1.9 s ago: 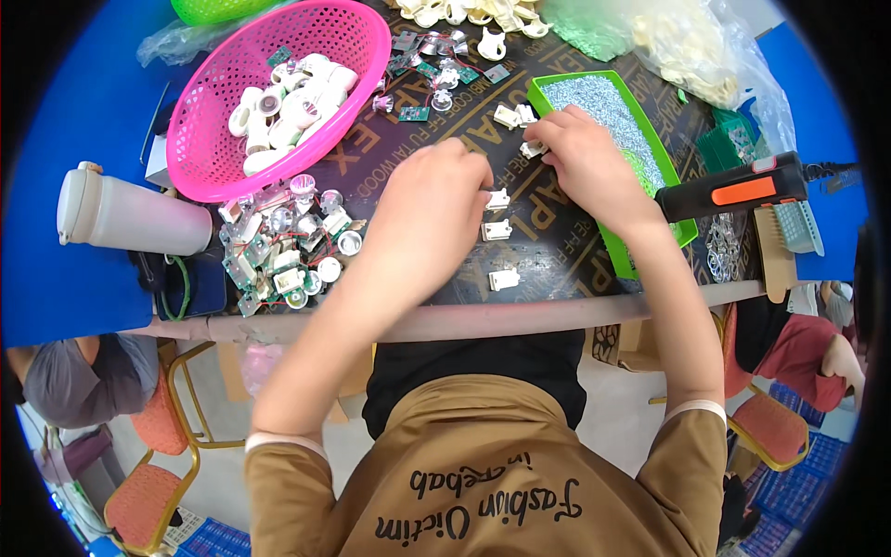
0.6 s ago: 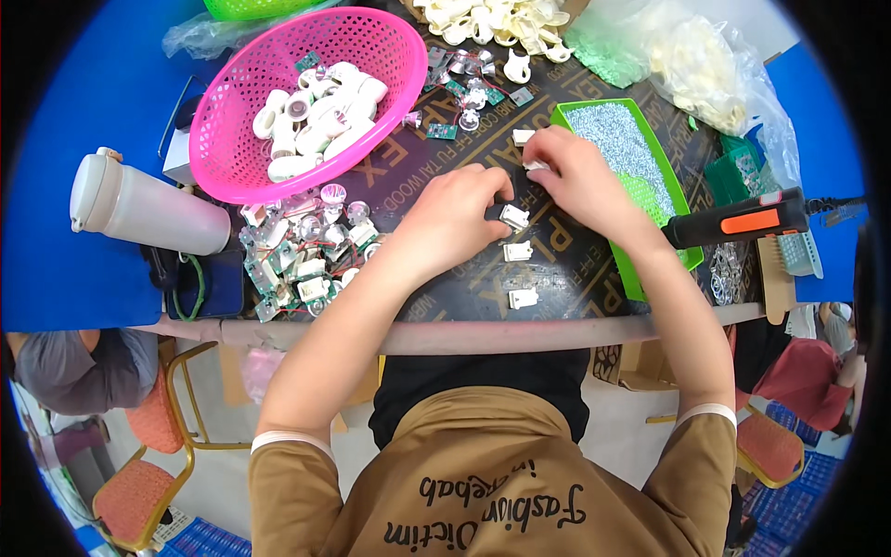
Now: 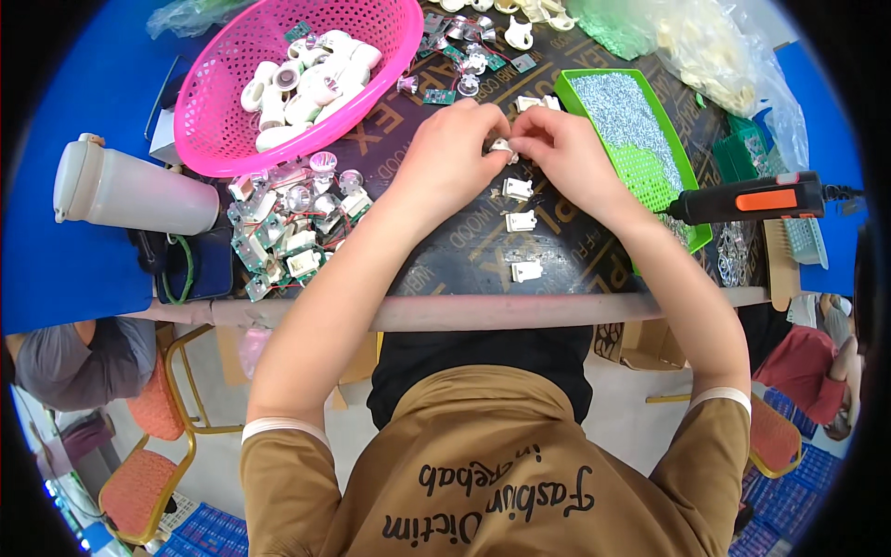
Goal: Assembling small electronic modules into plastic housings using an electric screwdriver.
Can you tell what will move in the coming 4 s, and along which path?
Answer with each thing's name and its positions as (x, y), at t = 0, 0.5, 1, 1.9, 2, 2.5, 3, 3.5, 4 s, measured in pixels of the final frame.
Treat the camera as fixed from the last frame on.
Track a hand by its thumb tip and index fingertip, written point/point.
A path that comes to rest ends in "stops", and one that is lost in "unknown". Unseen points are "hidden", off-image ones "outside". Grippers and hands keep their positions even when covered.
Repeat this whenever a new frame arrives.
small white plastic housing: (528, 104) (526, 103) (523, 125) (509, 121) stops
small white plastic housing: (551, 103) (551, 103) (551, 103) (551, 103) (552, 107) (588, 241) (578, 273) (527, 284) (532, 281)
small white plastic housing: (525, 270) (525, 270) (525, 270) (525, 270) (525, 270) (525, 270) (528, 253) (526, 250) (529, 246)
left hand: (504, 155)/(498, 132) (512, 163)/(497, 145) (491, 136)/(487, 118) (506, 144)/(495, 132) (496, 133)/(490, 125) (508, 163)/(504, 155) (516, 263)/(518, 243) (509, 265)/(517, 236) (504, 242)/(503, 237)
right hand: (514, 143)/(515, 137) (532, 106)/(520, 83) (509, 105)/(497, 96) (566, 84)/(556, 75) (564, 108)/(550, 92) (583, 246)/(584, 229) (577, 287)/(580, 262) (537, 294)/(538, 277) (451, 105)/(457, 91)

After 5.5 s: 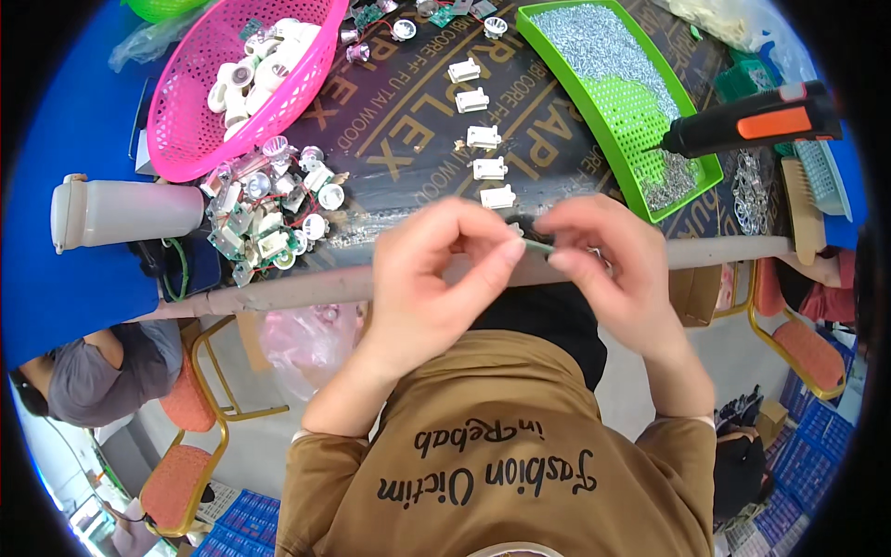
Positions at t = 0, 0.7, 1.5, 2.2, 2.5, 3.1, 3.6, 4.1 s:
black and orange electric screwdriver: (752, 121) (752, 121) (752, 121) (752, 121) (752, 121) (752, 121) (752, 121) (780, 136)
green circuit board with wired LED reflector: (537, 246) (535, 239) (512, 241) stops
left hand: (516, 254)/(508, 238) (484, 261)/(476, 224) (494, 265)/(488, 229) (495, 260)/(491, 231) (491, 259)/(487, 231) (500, 259)/(498, 228) (502, 259)/(493, 236) (495, 258)/(489, 233)
right hand: (548, 259)/(544, 223) (547, 253)/(545, 223) (532, 252)/(526, 230) (533, 251)/(526, 232) (531, 253)/(520, 227) (532, 253)/(528, 229) (771, 151)/(807, 111) (757, 106)/(773, 70)

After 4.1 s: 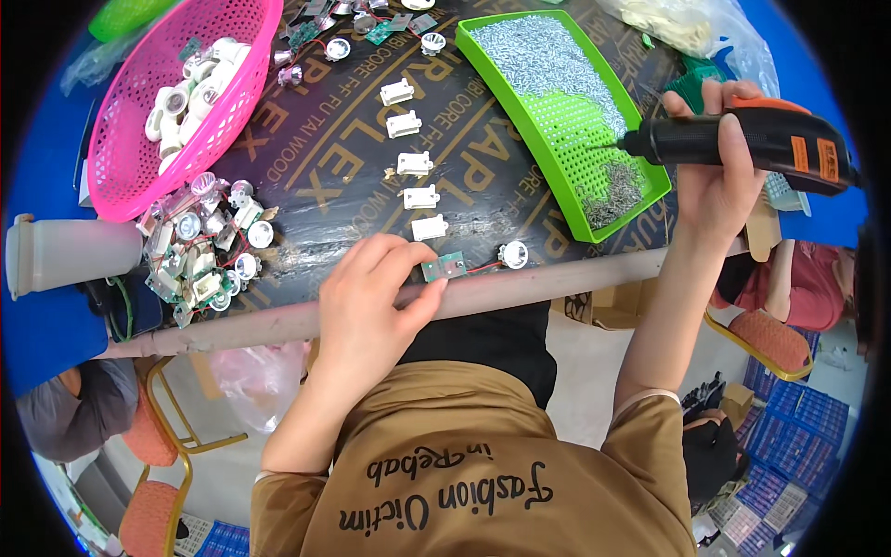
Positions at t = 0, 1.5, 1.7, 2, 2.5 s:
black and orange electric screwdriver: (738, 142) (709, 134) (708, 136) (711, 137) (655, 272)
right hand: (717, 115)/(738, 77) (707, 115)/(678, 79) (710, 116)/(681, 82) (744, 123)/(706, 75) (728, 483)/(648, 182)

